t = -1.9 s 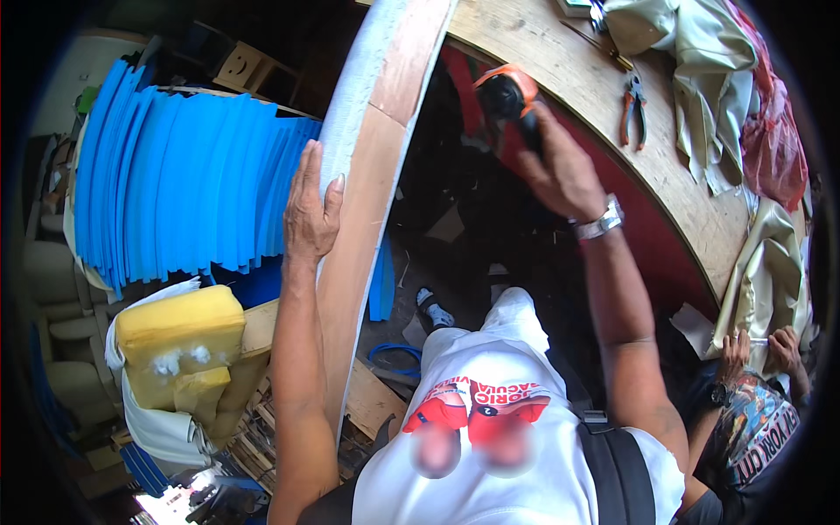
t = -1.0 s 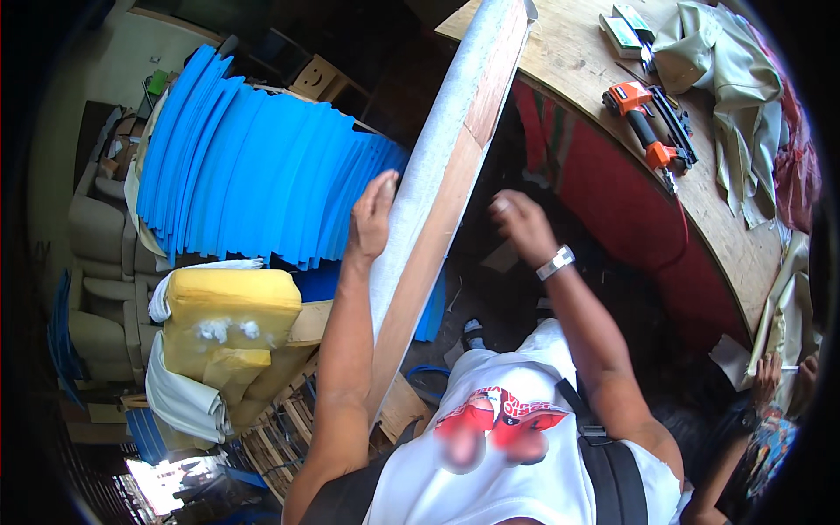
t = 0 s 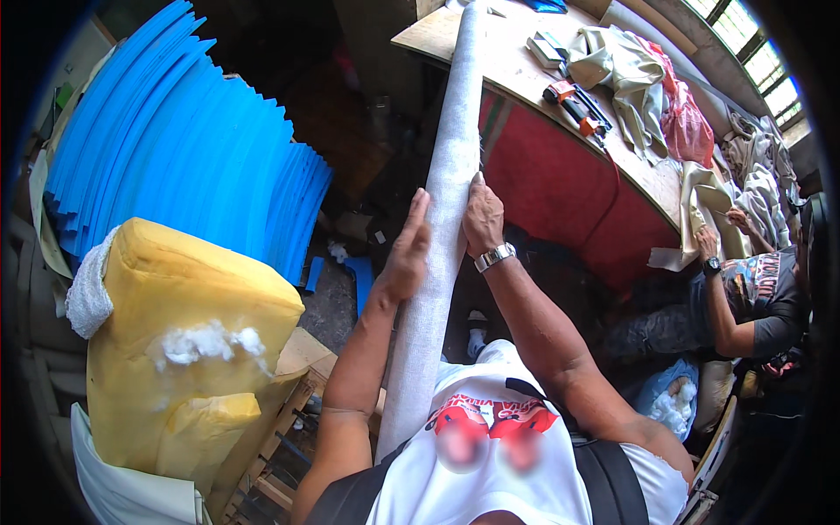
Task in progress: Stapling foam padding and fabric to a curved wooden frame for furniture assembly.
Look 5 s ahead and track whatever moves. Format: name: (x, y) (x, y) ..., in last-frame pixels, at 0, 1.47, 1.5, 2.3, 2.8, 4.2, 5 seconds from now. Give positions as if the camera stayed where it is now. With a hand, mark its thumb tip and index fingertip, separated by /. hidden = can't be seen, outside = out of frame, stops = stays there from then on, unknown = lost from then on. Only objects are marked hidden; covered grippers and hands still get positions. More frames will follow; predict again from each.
long plywood panel wrapped in white fabric: (444, 223) (427, 191) (424, 192) (459, 177) (437, 189) (487, 154) (490, 167)
orange and black pneumatic staple gun: (577, 110) (577, 110) (577, 110) (577, 110) (577, 110) (570, 98) (494, 154)
left hand: (434, 231)/(420, 195) (417, 99)/(425, 97) (413, 97)/(419, 95) (510, 217)/(476, 164) (450, 93)/(442, 83) (478, 140)/(468, 114) (476, 147)/(472, 116)
right hand: (480, 173)/(458, 191) (452, 180)/(441, 196) (448, 180)/(438, 198) (477, 157)/(457, 170) (461, 161)/(450, 182) (580, 103)/(583, 96) (531, 158)/(525, 156)

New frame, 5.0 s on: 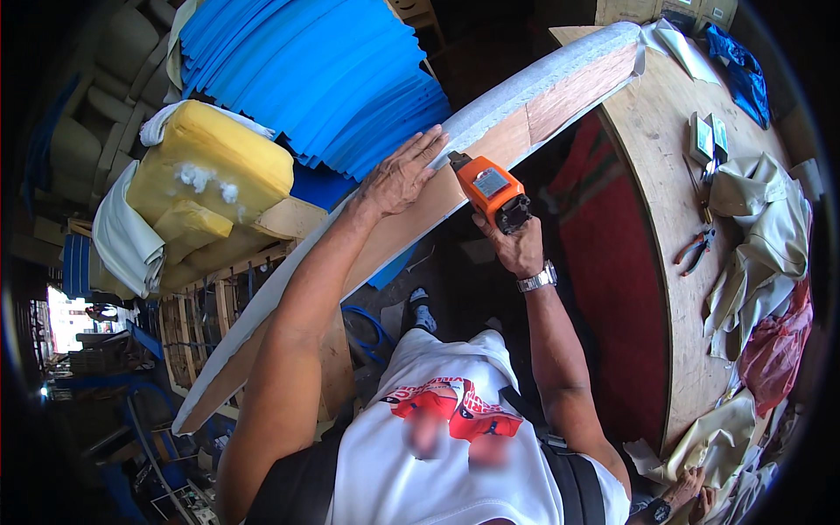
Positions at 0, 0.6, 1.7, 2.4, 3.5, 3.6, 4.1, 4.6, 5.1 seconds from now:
long plywood panel wrapped in white fabric: (427, 197) (416, 205) (459, 195) (439, 197) (385, 244) (345, 247) (362, 223) (475, 166) (496, 147)
orange and black pneumatic staple gun: (493, 194) (466, 210) (703, 304) (696, 309) stops
left hand: (430, 169)/(445, 135) (427, 176)/(440, 132) (448, 178)/(434, 144) (309, 286)/(304, 250) (328, 262)/(341, 272) (326, 253)/(337, 247) (420, 163)/(423, 163) (475, 129)/(467, 138) (484, 97)/(484, 122)
right hand: (477, 218)/(488, 214) (457, 235)/(469, 229) (690, 322)/(713, 304) (418, 267)/(392, 270) (308, 303)/(316, 305) (302, 305)/(313, 304) (292, 289)/(308, 289) (437, 235)/(427, 237) (547, 166)/(525, 156)

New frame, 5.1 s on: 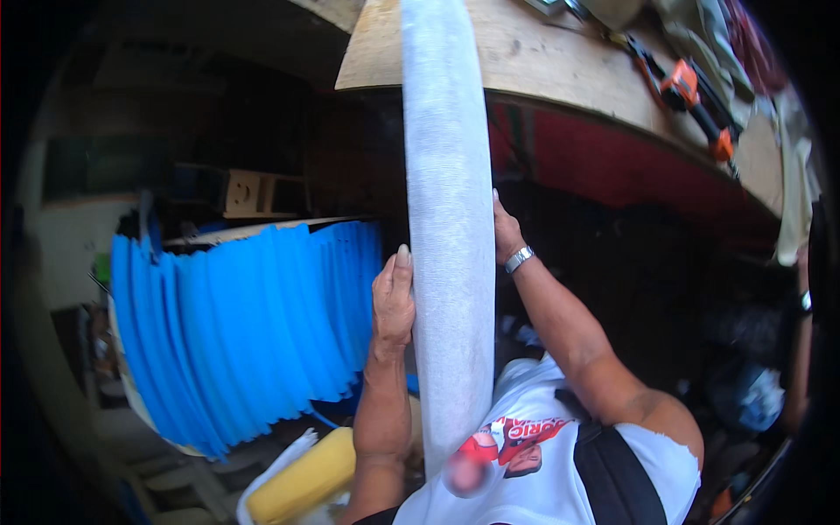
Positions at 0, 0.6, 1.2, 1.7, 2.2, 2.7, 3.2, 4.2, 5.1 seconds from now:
long plywood panel wrapped in white fabric: (450, 249) (469, 251) (429, 245) (466, 210) (454, 264) (455, 275) (452, 268) (445, 272) (453, 206)
screwdriver with yellow and black handle: (610, 34) (610, 34) (610, 34) (600, 52) (580, 84) (537, 149) (509, 178) (532, 155) (537, 33)
left hand: (391, 251)/(421, 262) (389, 256)/(404, 269) (388, 253)/(401, 273) (481, 239)/(477, 254) (489, 246)/(480, 260) (488, 247)/(479, 252) (483, 244)/(479, 252) (475, 242)/(469, 254) (443, 266)/(443, 278)
right hand: (493, 190)/(466, 202) (498, 182)/(485, 184) (470, 238)/(458, 209) (591, 28)/(586, 14) (568, 113)/(512, 120) (487, 178)/(465, 187) (468, 203)/(462, 189) (535, 166)/(523, 161) (630, 76)/(644, 66)

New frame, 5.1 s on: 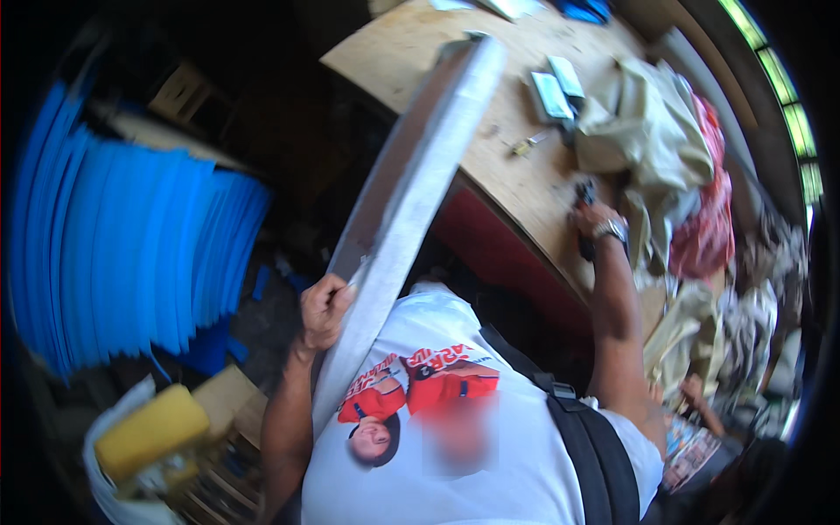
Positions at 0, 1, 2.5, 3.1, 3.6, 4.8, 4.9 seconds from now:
long plywood panel wrapped in white fabric: (383, 243) (337, 287) (374, 263) (371, 249) (339, 232) (365, 199) (364, 203)
pliers with orange and black handles: (584, 199) (413, 229) (570, 165) stops
left hand: (350, 289)/(343, 297) (381, 273)/(373, 277) (403, 242)/(377, 258) (367, 232)/(356, 245) (310, 229)/(323, 244) (349, 146)/(378, 159) (353, 152)/(379, 161)
right hand: (572, 214)/(588, 212) (450, 236)/(436, 217) (425, 303)/(423, 296) (392, 286)/(391, 263) (345, 259)/(313, 262) (411, 191)/(384, 184) (415, 177)/(390, 171)

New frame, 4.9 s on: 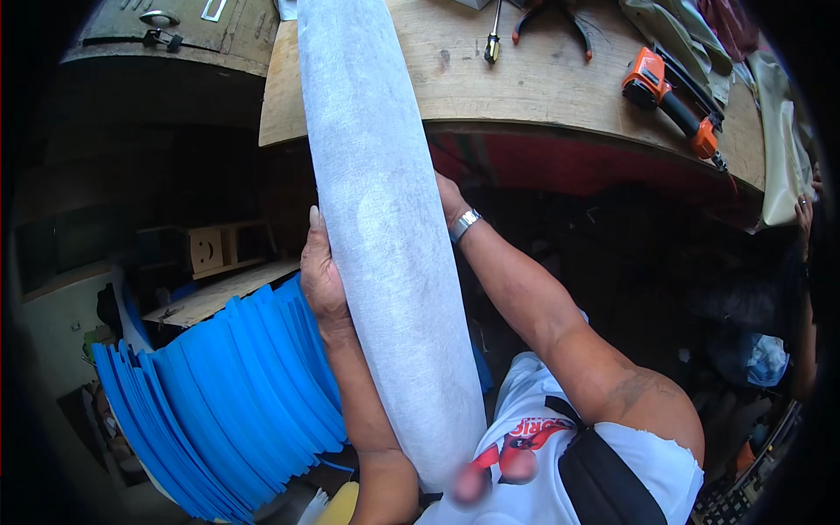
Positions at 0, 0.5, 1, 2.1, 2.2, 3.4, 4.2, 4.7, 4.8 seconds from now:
long plywood panel wrapped in white fabric: (387, 236) (392, 248) (398, 239) (383, 238) (392, 233) (450, 274) (437, 281) (435, 286) (433, 276)
orange and black pneumatic staple gun: (672, 101) (672, 101) (672, 101) (672, 101) (672, 101) (279, 210) (305, 234) (328, 231) (355, 175)
left hand: (310, 225)/(348, 202) (319, 212)/(359, 201) (328, 200)/(370, 198) (343, 213)/(365, 197) (339, 218)/(367, 201) (402, 177)/(419, 186) (410, 191)/(420, 208) (403, 197)/(406, 208) (400, 187)/(404, 197)
right hand: (423, 161)/(397, 174) (417, 189)/(426, 150) (380, 129)/(385, 71) (469, 315)/(438, 271) (498, 285)/(472, 244) (307, 182)/(352, 122) (327, 251)/(387, 180) (344, 266)/(410, 195) (358, 223)/(446, 159)

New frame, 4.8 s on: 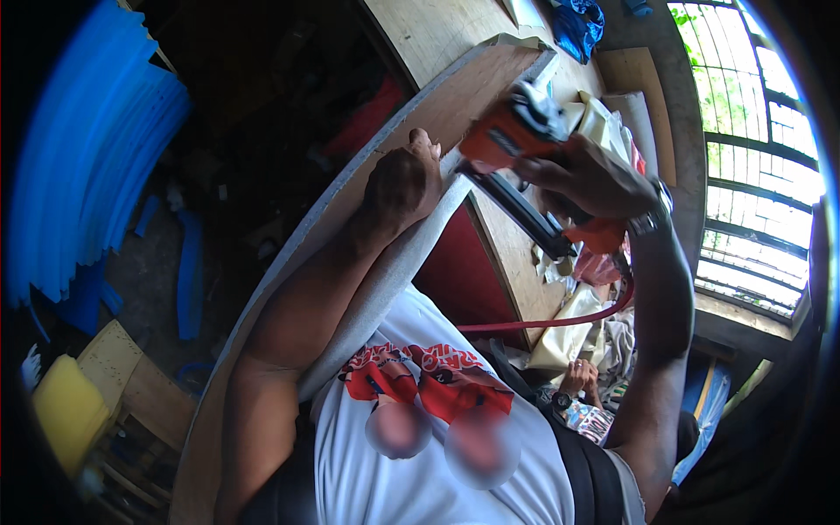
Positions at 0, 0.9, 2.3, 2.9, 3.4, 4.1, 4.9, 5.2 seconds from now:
long plywood panel wrapped in white fabric: (367, 210) (385, 174) (344, 176) (389, 198) (400, 206) (329, 143) (396, 221) (382, 233)
orange and black pneumatic staple gun: (535, 160) (519, 200) (547, 217) (547, 217) (547, 217) (547, 217) (559, 214) (578, 222)
left hand: (437, 149)/(424, 153) (409, 127)/(384, 139) (373, 149)/(379, 135) (410, 141)/(404, 163) (398, 137)/(398, 149) (306, 129)/(311, 118) (441, 201)/(417, 214) (448, 206)/(430, 211)
right hand: (519, 172)/(532, 192) (485, 198)/(512, 188) (386, 168)/(342, 160) (471, 151)/(468, 129) (411, 232)/(427, 173) (325, 336)/(316, 307) (558, 219)/(554, 219) (603, 216)/(578, 232)

